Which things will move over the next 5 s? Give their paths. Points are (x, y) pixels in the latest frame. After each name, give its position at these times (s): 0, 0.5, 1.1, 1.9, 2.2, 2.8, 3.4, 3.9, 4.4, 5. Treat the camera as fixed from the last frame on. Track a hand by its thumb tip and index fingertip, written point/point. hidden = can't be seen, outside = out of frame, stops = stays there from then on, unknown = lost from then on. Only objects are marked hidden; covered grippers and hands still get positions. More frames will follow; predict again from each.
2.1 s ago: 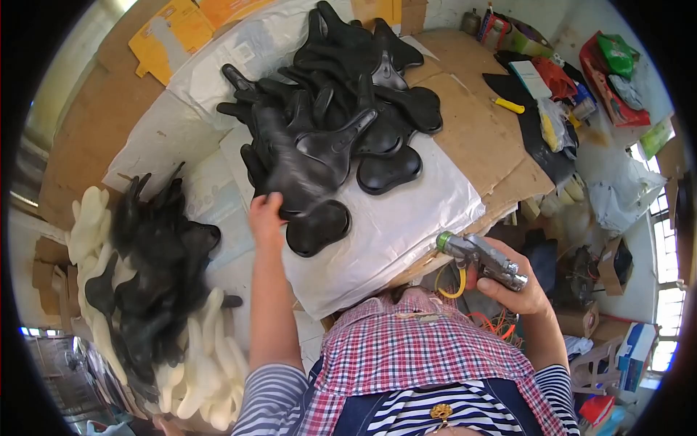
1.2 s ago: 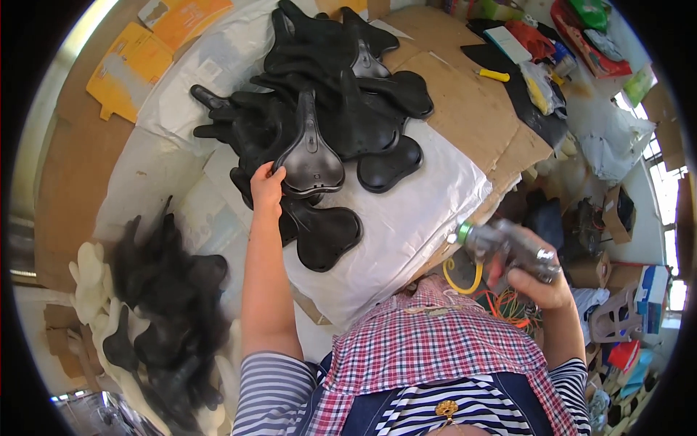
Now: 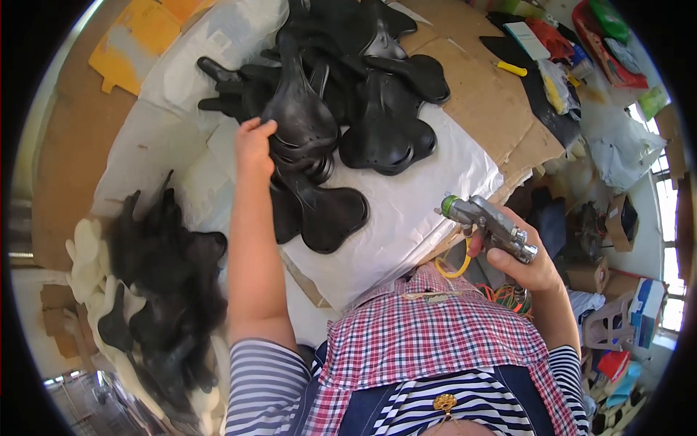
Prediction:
metal spray gun with green collar: (492, 226) (511, 238) (452, 230) (418, 166) (429, 176) (420, 151) (434, 149) (417, 209) (431, 152) (496, 134)
black saddle shell: (298, 114) (277, 137) (277, 137) hidden hidden hidden hidden hidden hidden hidden
black saddle shell: (329, 215) (329, 215) (206, 250) (226, 161) hidden hidden hidden hidden hidden hidden
black saddle shell: (283, 214) (283, 214) (283, 214) (248, 232) (249, 148) hidden hidden hidden hidden hidden
black saddle shell: hidden hidden hidden hidden hidden (242, 171) (185, 164) (267, 159) (253, 163) (223, 160)
left hand: (273, 120)/(262, 115) (297, 219)/(290, 214) (201, 260)/(195, 253) (250, 249)/(242, 230) (246, 165)/(244, 150) (169, 237)/(172, 234) (192, 182)/(193, 175) (272, 174)/(271, 170) (205, 213)/(200, 211) (232, 190)/(226, 182)
right hand: (488, 257)/(480, 209) (508, 277)/(496, 219) (446, 282)/(437, 212) (414, 209)/(405, 156) (426, 222)/(419, 159) (410, 192)/(411, 162) (421, 191)/(420, 154) (413, 250)/(406, 198) (426, 188)/(423, 164) (495, 154)/(491, 145)

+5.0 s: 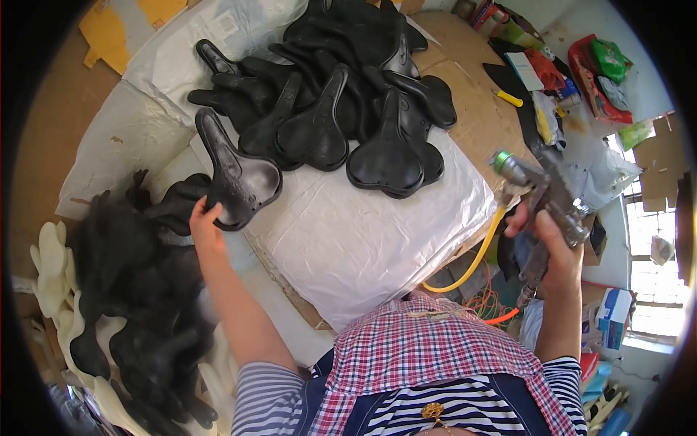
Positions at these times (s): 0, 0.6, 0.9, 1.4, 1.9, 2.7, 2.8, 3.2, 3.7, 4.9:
metal spray gun with green collar: (542, 193) (468, 235) (492, 163) (504, 246) (550, 260) (575, 224) (566, 231) (587, 150) (577, 138) (572, 138)
black saddle shell: (242, 180) (281, 131) hidden hidden hidden hidden hidden hidden hidden hidden
black saddle shell: (386, 160) (386, 160) (386, 160) (386, 160) (386, 160) (350, 214) (350, 211) (427, 160) (463, 115) hidden
black saddle shell: (265, 136) (265, 136) (265, 136) (261, 143) (320, 145) (321, 198) (322, 192) hidden hidden hidden
black saddle shell: (316, 131) (320, 98) hidden hidden hidden hidden hidden hidden hidden hidden
black saddle shell: (433, 98) (433, 98) (433, 98) (433, 98) (433, 98) (433, 98) (433, 98) (433, 98) hidden (377, 124)
left hand: (219, 204)/(211, 193) (273, 150)/(259, 135) (134, 256)/(125, 270) (230, 144)/(221, 143) (267, 154)/(268, 145) (315, 247)/(308, 222) (314, 244)/(307, 217) (381, 176)/(371, 158) (421, 140)/(403, 123) (367, 137)/(348, 133)
right hand: (545, 213)/(532, 199) (464, 271)/(451, 224) (484, 190)/(470, 179) (507, 278)/(496, 230) (549, 288)/(541, 246) (575, 241)/(564, 212) (571, 245)/(558, 217) (585, 163)/(578, 161) (578, 150)/(570, 147) (575, 152)/(563, 139)

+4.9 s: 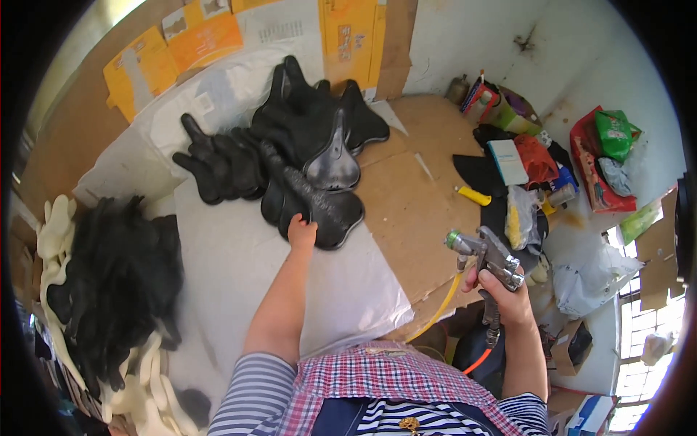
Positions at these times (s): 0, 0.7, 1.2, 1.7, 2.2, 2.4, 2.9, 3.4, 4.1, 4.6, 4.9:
metal spray gun with green collar: (488, 254) (491, 214) (454, 156) (460, 142) (467, 205) (451, 244) (477, 200) (437, 250) (428, 227) (433, 218) (470, 204)
black saddle shell: (333, 163) (351, 168) (305, 208) (313, 149) (316, 134) (268, 146) (237, 222) hidden hidden hidden hidden
black saddle shell: hidden hidden hidden (319, 201) (319, 201) (319, 201) (319, 201) (294, 214) (281, 208) hidden hidden
left hand: (314, 222)/(302, 215) (329, 180)/(322, 169) (288, 225)/(285, 212) (313, 165)/(307, 156) (319, 151)/(307, 140) (260, 173)/(250, 156) (236, 248)/(235, 225) (285, 240)/(280, 218) (265, 222)/(270, 210) (145, 250)/(148, 247) (327, 183)/(317, 180)
right hand: (484, 274)/(477, 255) (492, 232)/(484, 206) (452, 174)/(441, 151) (463, 160)/(451, 137) (470, 225)/(460, 194) (451, 264)/(441, 240) (474, 220)/(467, 200) (433, 272)/(428, 242) (423, 247)/(419, 226) (427, 237)/(423, 217) (466, 222)/(463, 198)

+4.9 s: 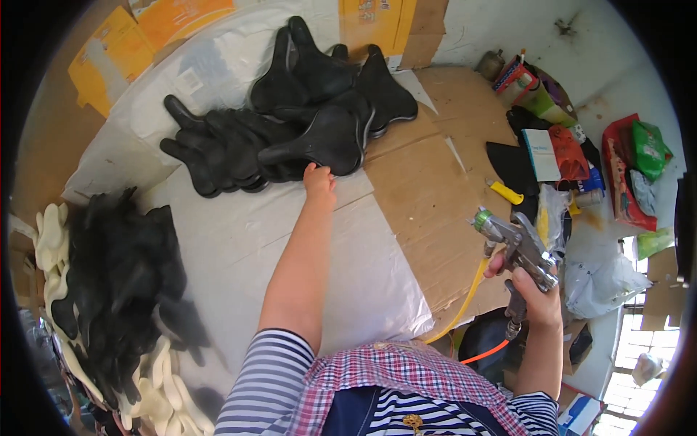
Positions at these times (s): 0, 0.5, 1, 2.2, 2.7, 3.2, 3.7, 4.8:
metal spray gun with green collar: (521, 244) (520, 229) (524, 197) (493, 198) (444, 205) (458, 202) (401, 151) (397, 181)
black saddle shell: (329, 140) (312, 155) (301, 167) (265, 152) (172, 214) hidden hidden hidden
black saddle shell: hidden hidden hidden hidden (264, 149) (269, 146) (165, 199) (226, 167)
left hand: (330, 167)/(317, 163) (307, 167)/(304, 161) (286, 180)/(285, 171) (255, 170)/(247, 156) (162, 235)/(160, 223) (261, 167)/(246, 163) (171, 211)/(168, 205) (247, 191)/(240, 189)
right hand: (515, 274)/(510, 230) (517, 271)/(502, 210) (518, 230)/(507, 187) (490, 231)/(477, 187) (439, 232)/(432, 189) (446, 235)/(437, 190) (392, 192)/(383, 144) (390, 205)/(385, 172)

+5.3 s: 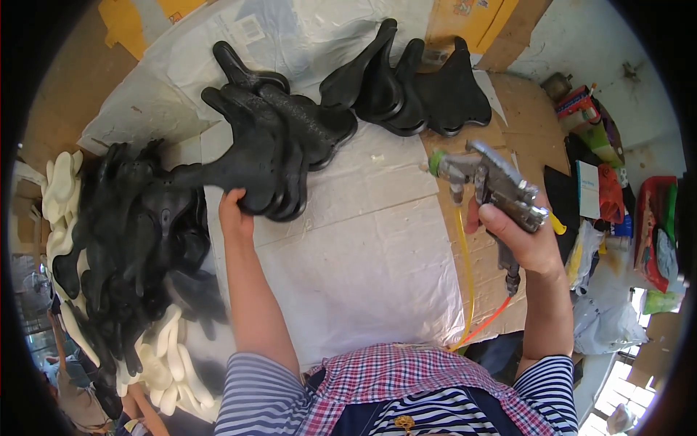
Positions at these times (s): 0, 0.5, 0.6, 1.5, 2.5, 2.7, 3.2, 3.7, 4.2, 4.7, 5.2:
metal spray gun with green collar: (490, 182) (462, 220) (458, 208) (411, 184) (432, 144) (413, 170) (450, 210) (453, 220) (498, 250) (517, 278) (505, 261)
black saddle shell: (248, 169) (248, 157) (201, 204) hidden hidden hidden hidden hidden hidden hidden hidden
black saddle shell: (318, 125) (318, 125) (318, 125) (187, 158) (190, 160) (213, 114) (179, 99) hidden hidden hidden hidden
black saddle shell: (348, 81) (348, 81) (348, 81) (348, 81) (348, 81) (348, 81) (348, 81) (348, 81) (371, 122) (348, 159) (329, 145)
left hand: (247, 187)/(244, 170) (266, 172)/(257, 155) (207, 209)/(197, 194) (197, 174)/(192, 164) (191, 180)/(182, 172) (206, 133)/(202, 119) (164, 135)/(159, 130) (316, 69)/(321, 52) (324, 134)/(320, 125) (321, 148)/(319, 142) (294, 139)/(296, 130)
right hand: (486, 216)/(478, 170) (456, 248)/(452, 201) (446, 239)/(442, 192) (394, 228)/(394, 174) (408, 197)/(411, 120) (404, 201)/(406, 155) (431, 241)/(436, 193) (444, 243)/(449, 204) (485, 280)/(490, 230) (501, 314)/(513, 255) (495, 291)/(500, 242)

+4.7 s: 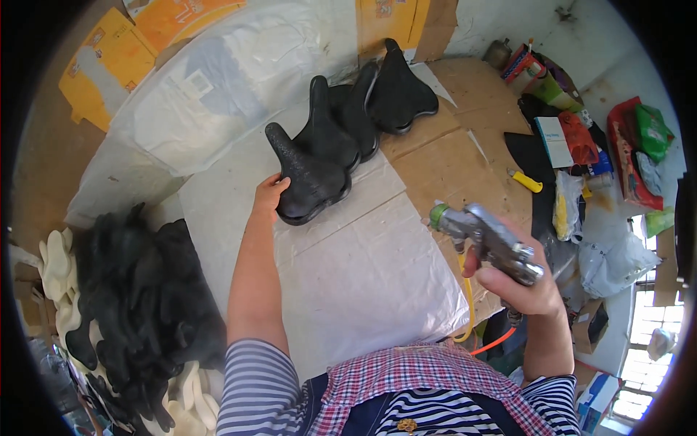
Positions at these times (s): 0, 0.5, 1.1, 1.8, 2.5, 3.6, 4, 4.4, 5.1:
metal spray gun with green collar: (486, 240) (471, 228) (526, 209) (536, 225) (558, 192) (543, 192) (532, 205) (489, 209) (490, 216)
black saddle shell: (308, 181) (286, 180) (331, 154) (328, 125) (340, 149) (402, 113) (422, 92) (273, 163) hidden
black saddle shell: (327, 140) (327, 140) (343, 191) hidden hidden hidden hidden hidden hidden
black saddle shell: (400, 94) (400, 94) (400, 94) (400, 94) (400, 94) (400, 94) (424, 121) hidden hidden
left hand: (290, 178)/(287, 173) (263, 177)/(264, 168) (310, 154)/(306, 145) (298, 124)/(306, 109) (309, 156)/(306, 138) (371, 108)/(365, 96) (397, 82)/(394, 78) (250, 168)/(245, 149) (281, 110)/(280, 113)
right hand: (480, 276)/(476, 220) (468, 258)/(462, 213) (517, 237)/(518, 194) (528, 251)/(526, 209) (553, 212)/(545, 186) (537, 205)/(533, 192) (525, 220)/(523, 207) (489, 226)/(485, 217) (487, 237)/(483, 206)

